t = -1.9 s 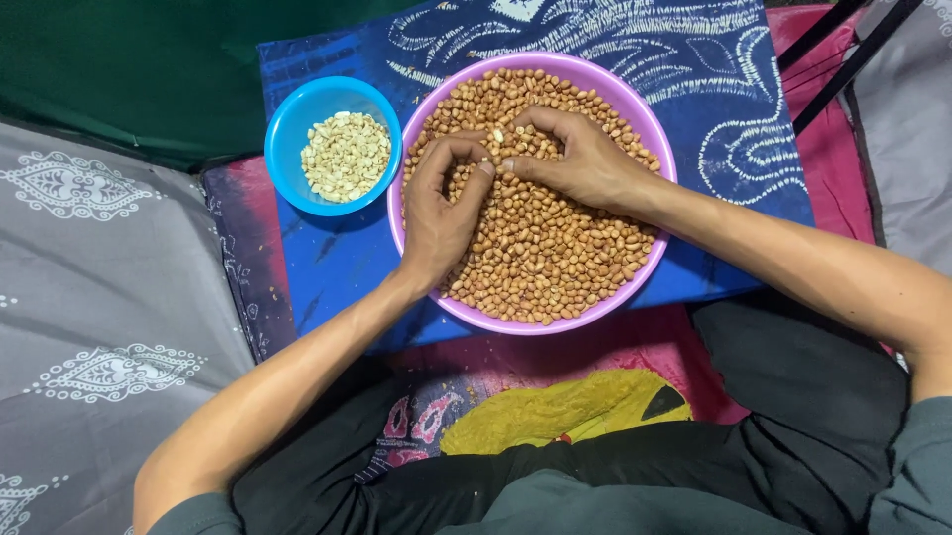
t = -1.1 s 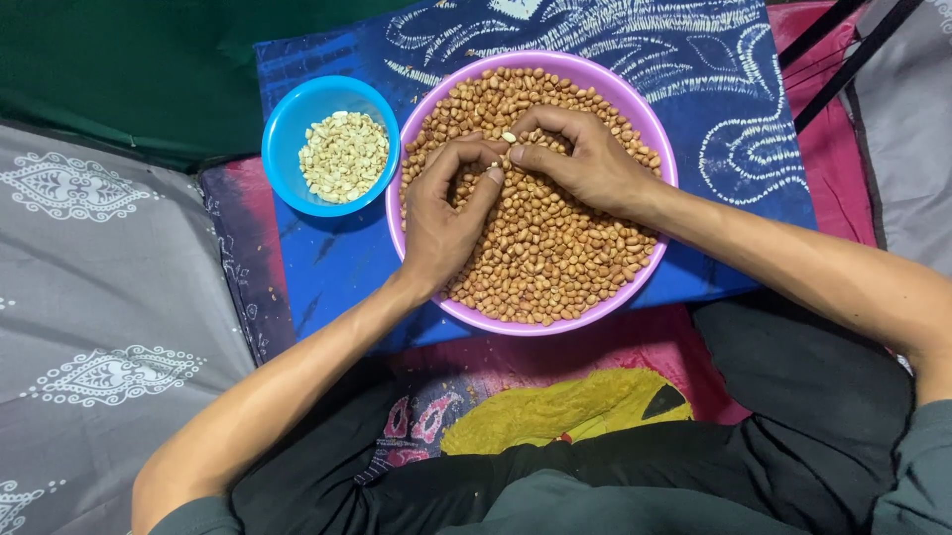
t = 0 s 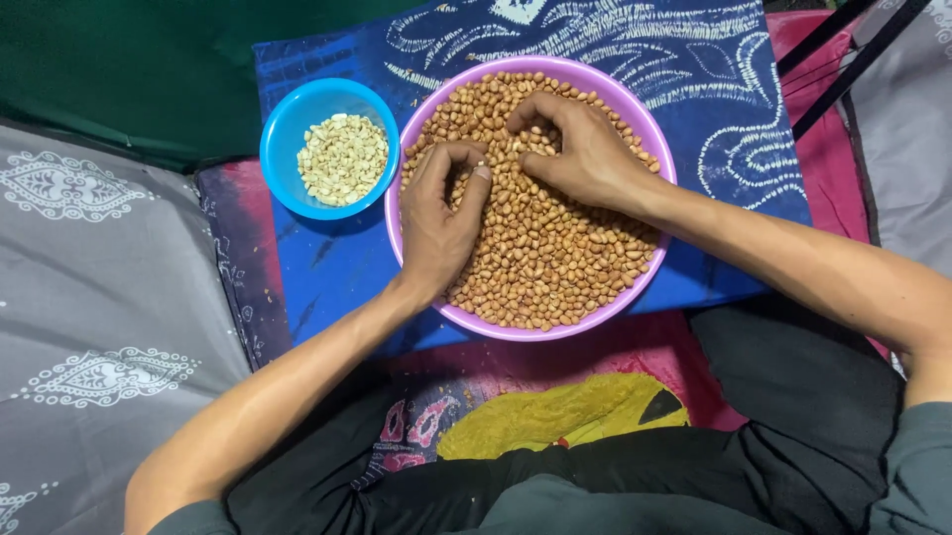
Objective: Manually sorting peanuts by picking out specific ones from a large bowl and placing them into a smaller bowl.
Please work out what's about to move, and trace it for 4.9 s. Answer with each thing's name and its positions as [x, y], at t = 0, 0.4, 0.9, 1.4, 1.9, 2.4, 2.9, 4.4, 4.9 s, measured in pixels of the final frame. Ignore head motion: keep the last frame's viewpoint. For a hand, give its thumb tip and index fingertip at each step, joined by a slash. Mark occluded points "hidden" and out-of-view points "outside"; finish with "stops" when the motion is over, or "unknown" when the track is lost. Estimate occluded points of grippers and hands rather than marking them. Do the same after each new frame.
left hand: [484, 175]/[480, 166] [484, 169]/[485, 169] [483, 166]/[488, 170] [498, 176]/[503, 173] [493, 176]/[498, 170] [478, 171]/[496, 169] [461, 166]/[481, 163] [364, 171]/[364, 151] [520, 177]/[522, 169]
right hand: [530, 162]/[516, 134] [514, 157]/[507, 143] [523, 169]/[522, 170] [545, 157]/[547, 160] [552, 142]/[554, 143] [553, 141]/[557, 143] [555, 142]/[560, 141] [563, 139]/[556, 131] [524, 179]/[522, 169]

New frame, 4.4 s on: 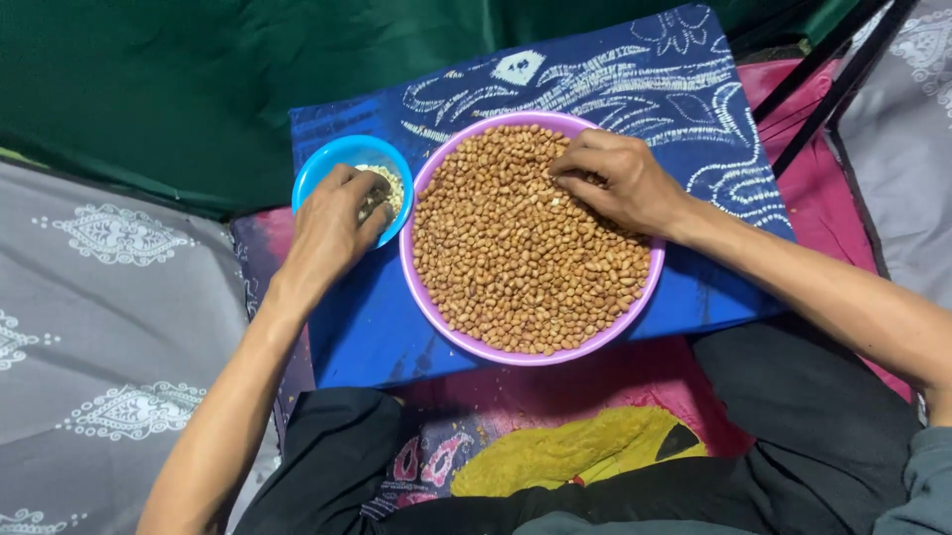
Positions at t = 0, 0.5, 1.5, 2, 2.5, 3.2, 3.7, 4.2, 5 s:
left hand: [384, 212]/[385, 195] [523, 211]/[525, 205] [317, 165]/[317, 167] [325, 187]/[329, 182] [367, 196]/[361, 171] [476, 245]/[481, 216] [493, 250]/[493, 218] [520, 235]/[516, 218] [338, 166]/[338, 156]
right hand: [562, 180]/[555, 173] [527, 214]/[525, 205] [561, 163]/[557, 158] [556, 169]/[558, 164] [556, 171]/[556, 166] [558, 210]/[549, 201] [552, 206]/[555, 202] [523, 230]/[533, 227] [549, 193]/[554, 194]

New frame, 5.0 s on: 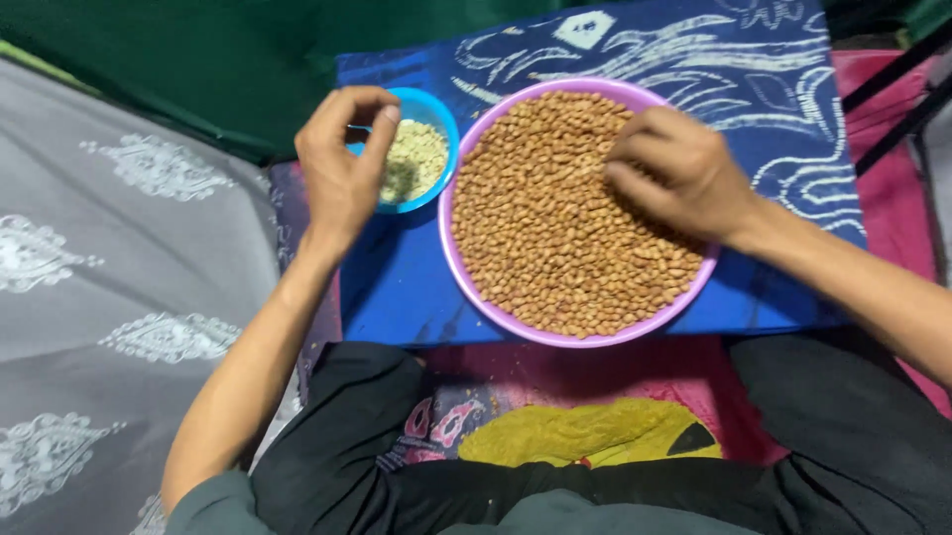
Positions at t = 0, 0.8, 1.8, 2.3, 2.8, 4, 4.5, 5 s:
handful of brown peanuts: hidden hidden [580, 167] [632, 100] [624, 169] hidden hidden hidden
left hand: [393, 115]/[394, 105] [506, 199]/[510, 157] [544, 235]/[550, 200] [540, 231]/[545, 204] [539, 231]/[542, 204] [528, 234]/[539, 164] [525, 233]/[541, 164] [546, 220]/[557, 184]
right hand: [610, 168]/[616, 170] [633, 152]/[624, 135] [589, 186]/[579, 161] [598, 104]/[597, 109] [601, 137]/[589, 127] [610, 99]/[571, 117] [603, 175]/[559, 172] [594, 194]/[570, 178]

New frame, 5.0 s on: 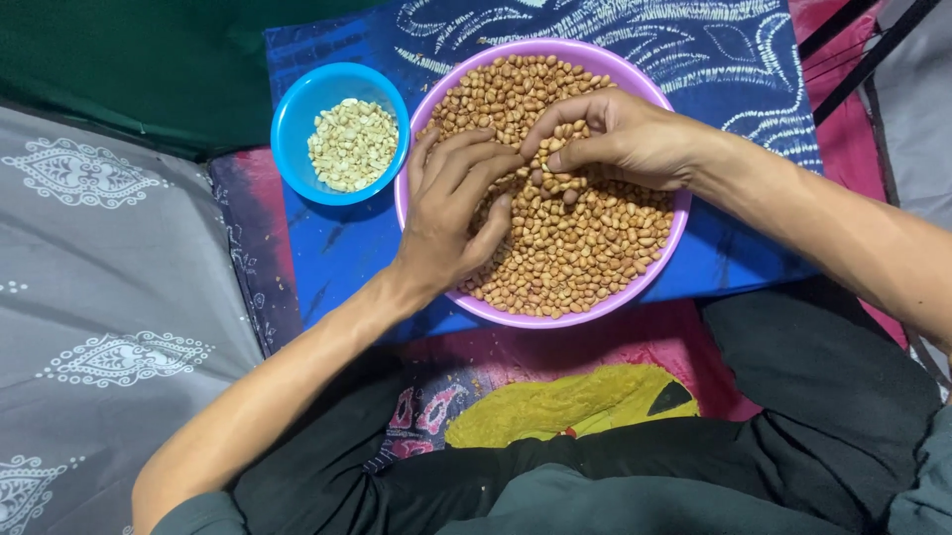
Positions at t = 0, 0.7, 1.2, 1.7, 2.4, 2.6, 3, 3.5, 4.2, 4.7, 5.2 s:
left hand: [508, 199]/[516, 160] [544, 185]/[545, 173] [373, 108]/[363, 145] [361, 160]/[353, 156] [501, 221]/[473, 158] [498, 225]/[479, 160] [471, 163]/[474, 131] [466, 167]/[468, 134] [478, 163]/[479, 134] [476, 158]/[475, 140] [443, 148]/[458, 134]
right hand: [555, 168]/[530, 152] [551, 176]/[542, 148] [553, 153]/[548, 150] [555, 180]/[540, 166] [517, 185]/[494, 163] [553, 187]/[532, 168] [502, 124]/[481, 107] [500, 119]/[490, 103] [504, 135]/[495, 123] [519, 128]/[497, 119] [472, 131]/[467, 133]

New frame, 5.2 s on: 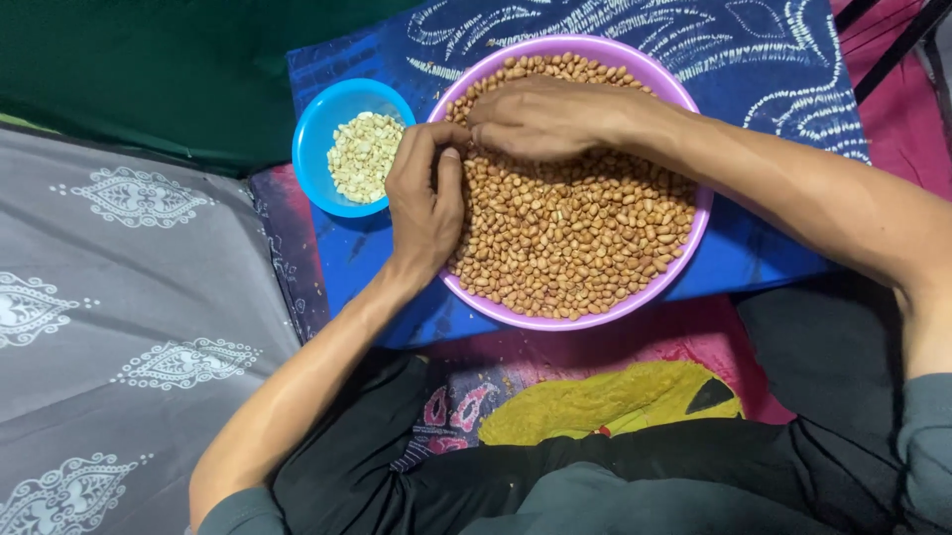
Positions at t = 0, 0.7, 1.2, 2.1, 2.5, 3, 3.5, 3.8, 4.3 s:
left hand: [451, 154]/[465, 139] [467, 172]/[480, 158] [535, 207]/[540, 182] [363, 146]/[360, 139] [361, 153]/[361, 141] [472, 187]/[472, 160] [513, 213]/[521, 197] [513, 198]/[526, 186] [477, 179]/[496, 153]
right hand: [485, 133]/[483, 135] [550, 152]/[524, 170] [586, 157]/[564, 143] [589, 125]/[575, 119] [589, 128]/[575, 123] [592, 124]/[578, 119] stops

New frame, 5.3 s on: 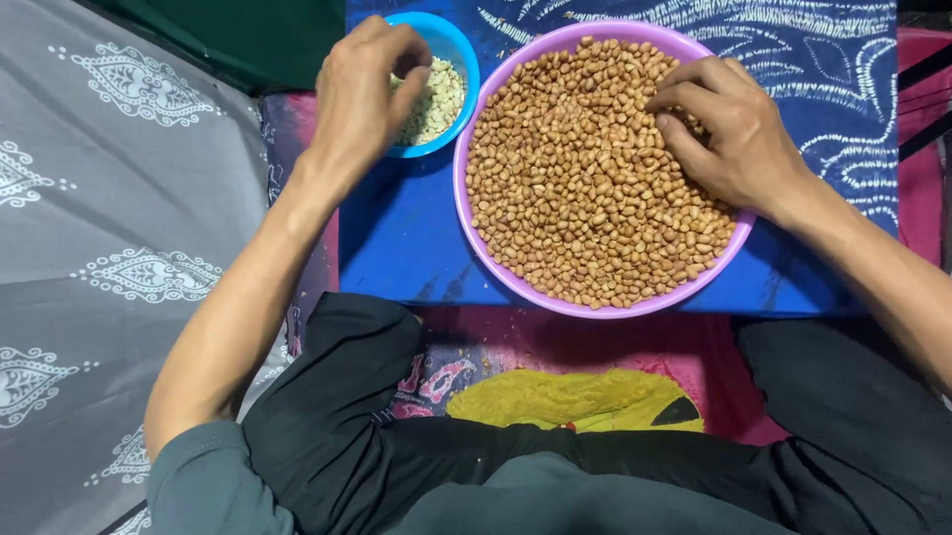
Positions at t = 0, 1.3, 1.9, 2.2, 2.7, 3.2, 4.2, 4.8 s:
left hand: [417, 72]/[417, 61] [497, 148]/[505, 104] [509, 165]/[523, 112] [509, 165]/[527, 116] [523, 171]/[527, 124] [564, 155]/[552, 98] [550, 134]/[558, 99] [537, 134]/[554, 105]
right hand: [665, 119]/[655, 108] [594, 157]/[576, 142] [563, 187]/[547, 167] [599, 176]/[584, 162] [688, 105]/[682, 77] [615, 93]/[600, 136] [631, 105]/[621, 138] [604, 109]/[585, 147]

